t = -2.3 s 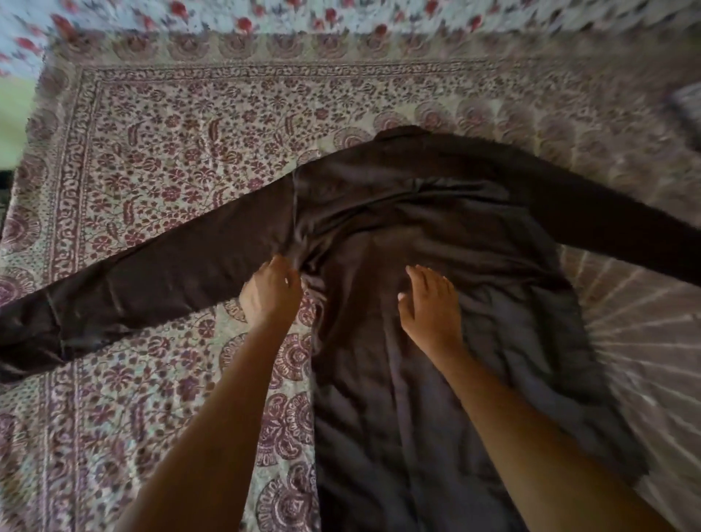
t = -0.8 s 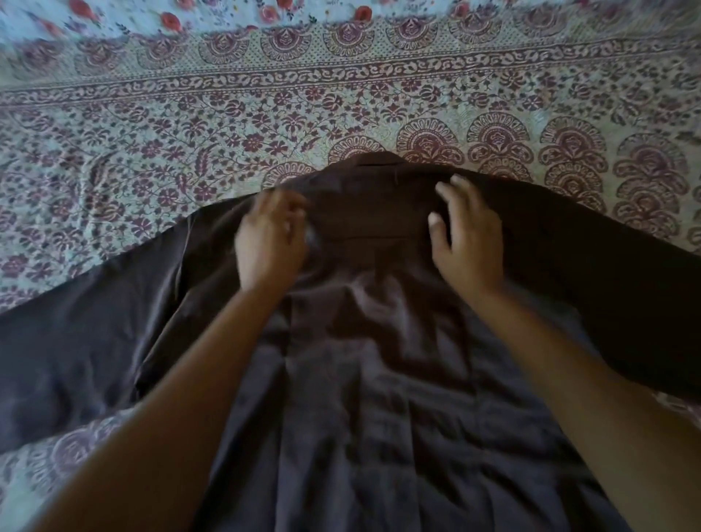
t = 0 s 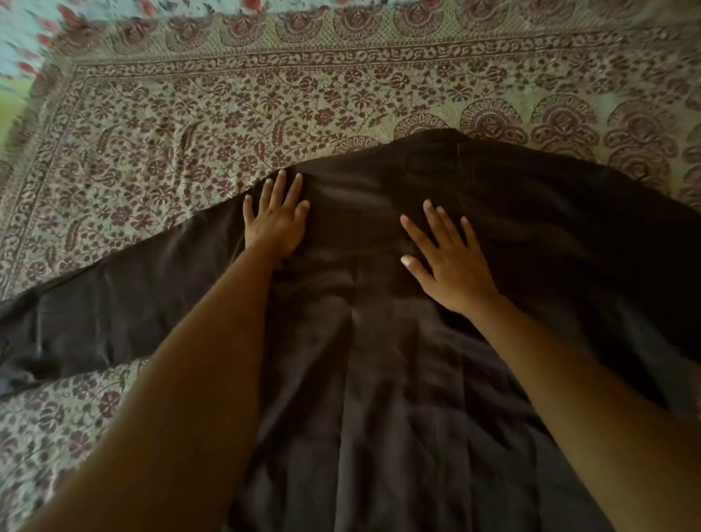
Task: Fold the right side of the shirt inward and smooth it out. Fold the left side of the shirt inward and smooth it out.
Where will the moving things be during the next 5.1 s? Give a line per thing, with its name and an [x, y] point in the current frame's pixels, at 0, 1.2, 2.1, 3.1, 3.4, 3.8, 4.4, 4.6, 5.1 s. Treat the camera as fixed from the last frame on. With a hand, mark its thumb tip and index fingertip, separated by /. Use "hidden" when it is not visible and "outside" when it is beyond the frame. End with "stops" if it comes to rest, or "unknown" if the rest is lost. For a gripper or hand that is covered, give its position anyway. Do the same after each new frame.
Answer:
dark brown long-sleeved shirt: [422, 373] [442, 439] [436, 428] [445, 479] [445, 479] [445, 479] [445, 479] [445, 479] [571, 343]
left hand: [305, 201]/[296, 175] outside outside outside outside outside [605, 399]/[587, 362] [699, 342]/[687, 313] outside
right hand: [406, 257]/[405, 215] outside outside outside unknown

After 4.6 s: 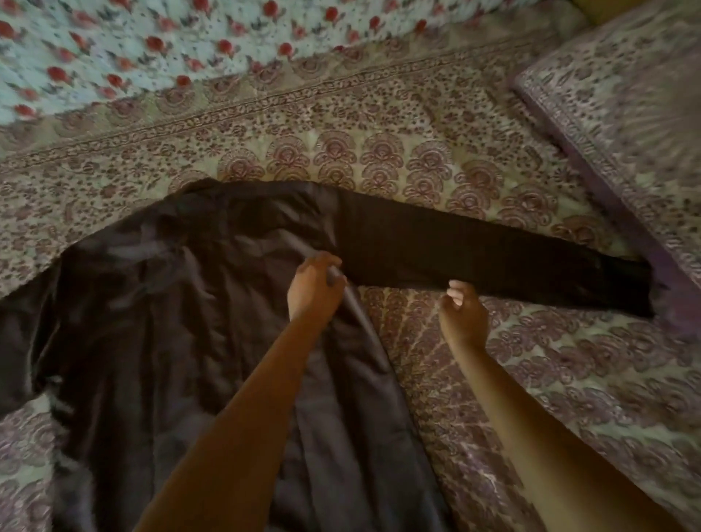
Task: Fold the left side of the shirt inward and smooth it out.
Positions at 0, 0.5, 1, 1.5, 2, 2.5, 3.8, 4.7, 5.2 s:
dark brown long-sleeved shirt: [225, 411] [284, 301] [247, 317] [207, 352] [220, 406] [233, 421] [224, 416] [199, 416] [201, 409]
left hand: [339, 275]/[337, 260] [427, 220]/[439, 195] [389, 205]/[382, 197] [319, 208]/[326, 184] [242, 187]/[230, 191] [232, 240]/[210, 236] [193, 252]/[173, 225] [238, 393]/[226, 388] outside
right hand: [447, 294]/[449, 282] [605, 282]/[636, 279] [572, 272]/[585, 275] [462, 240]/[467, 237] [284, 369]/[277, 354] [254, 429]/[258, 408] [298, 492]/[303, 473] [317, 514]/[338, 486] outside

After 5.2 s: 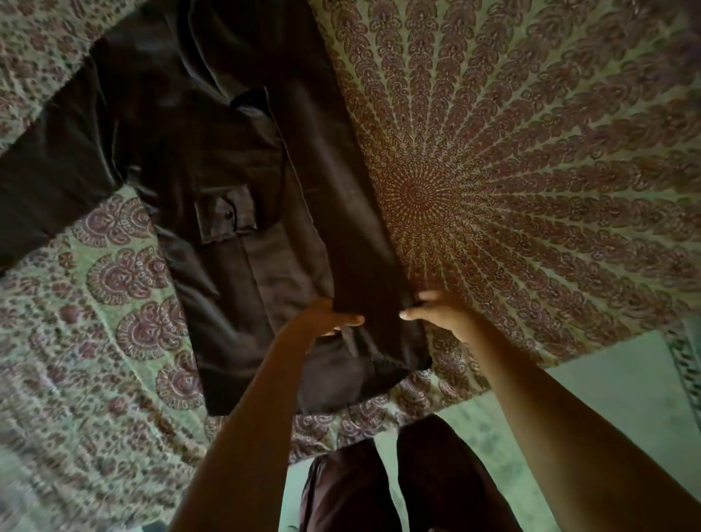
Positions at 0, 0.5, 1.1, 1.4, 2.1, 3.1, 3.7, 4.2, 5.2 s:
dark brown long-sleeved shirt: [263, 208] [269, 213] [272, 211] [275, 210] [267, 200] [254, 184] [251, 176] [251, 181] [265, 193]
left hand: [363, 319]/[361, 310] [390, 354]/[389, 363] [386, 339]/[379, 350] [385, 338]/[373, 352] [334, 242]/[337, 244] [180, 18]/[179, 42] [197, 26]/[199, 29] [181, 26]/[175, 35] [216, 138]/[204, 133]
right hand: [399, 317]/[399, 310] [429, 313]/[432, 309] [454, 358]/[441, 333] [433, 315]/[438, 314] [400, 225]/[416, 235] [300, 30]/[289, 24] outside outside [309, 246]/[327, 228]

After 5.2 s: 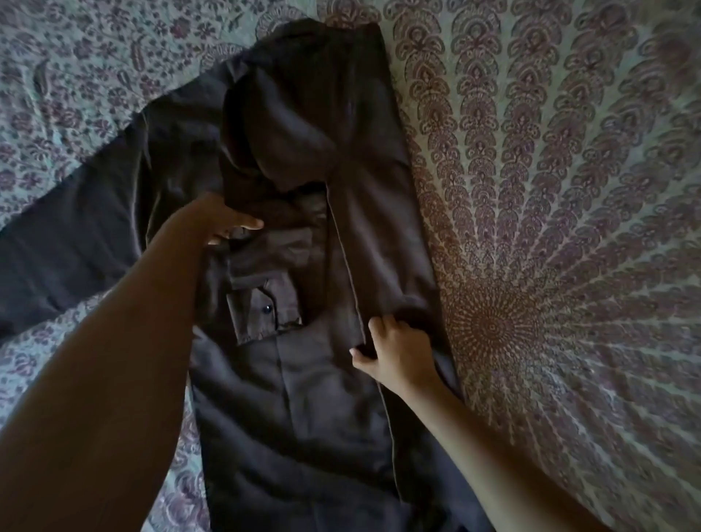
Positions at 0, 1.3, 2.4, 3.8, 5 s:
dark brown long-sleeved shirt: [312, 296] [312, 312] [320, 312] [310, 296] [310, 286]
left hand: [266, 225]/[252, 213] [246, 312]/[222, 302] [432, 506]/[428, 481] [353, 258]/[345, 257] [261, 258]/[220, 253]
right hand: [354, 368]/[378, 351] [446, 392]/[456, 387] [442, 414]/[467, 399] [423, 263]/[435, 256] [304, 116]/[307, 124]

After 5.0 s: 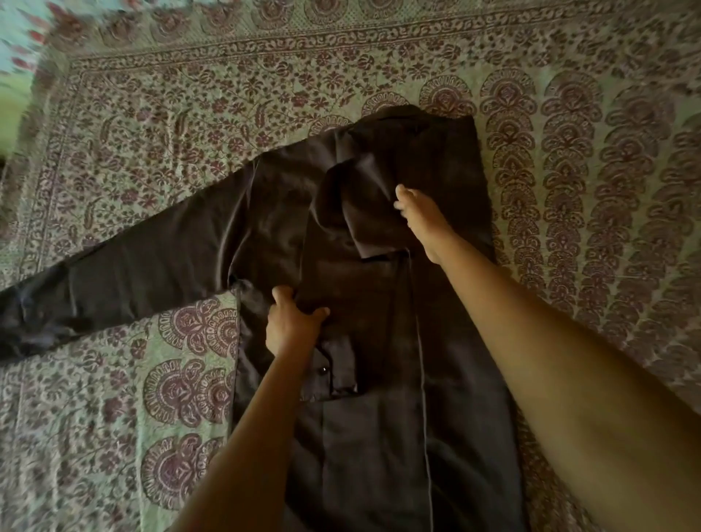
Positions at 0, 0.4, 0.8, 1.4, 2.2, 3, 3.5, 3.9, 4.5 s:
dark brown long-sleeved shirt: [367, 346] [369, 353] [367, 347] [371, 341] [378, 374] [372, 358] [370, 360] [372, 370] [368, 343]
left hand: [325, 308]/[288, 295] [340, 303]/[356, 269] [478, 392]/[470, 386] [485, 399]/[475, 389] [458, 479]/[476, 470] [392, 342]/[376, 342] [391, 376]/[379, 364] [394, 364]/[382, 370] [418, 151]/[410, 149]
right hand: [396, 189]/[394, 194] [424, 143]/[399, 186] [384, 179]/[408, 178] [428, 211]/[431, 214] [474, 347]/[482, 332] [471, 405]/[459, 397] [488, 517]/[481, 507] [505, 521]/[542, 530] [439, 178]/[444, 189]

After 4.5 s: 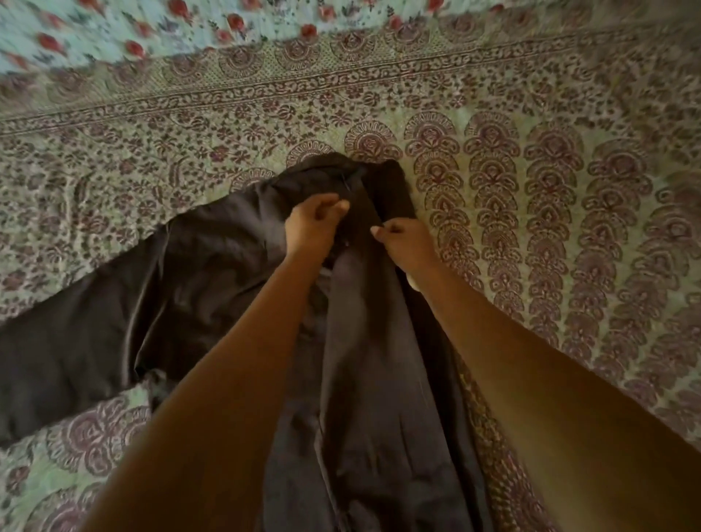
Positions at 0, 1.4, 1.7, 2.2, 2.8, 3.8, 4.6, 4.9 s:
dark brown long-sleeved shirt: [312, 428] [302, 416] [299, 424] [300, 420] [307, 418] [309, 419] [309, 398] [308, 403]
left hand: [344, 203]/[337, 199] [327, 224]/[329, 229] [354, 246]/[342, 250] [342, 232]/[337, 243] [366, 278]/[362, 280] [316, 283]/[319, 284] [357, 176]/[346, 171] [343, 186]/[325, 182]
right hand: [371, 228]/[376, 240] [388, 309]/[381, 308] [401, 329]/[386, 319] [401, 282]/[395, 280] [411, 314]/[401, 292] [400, 320]/[400, 308] [385, 237]/[387, 236] [382, 327]/[384, 318]

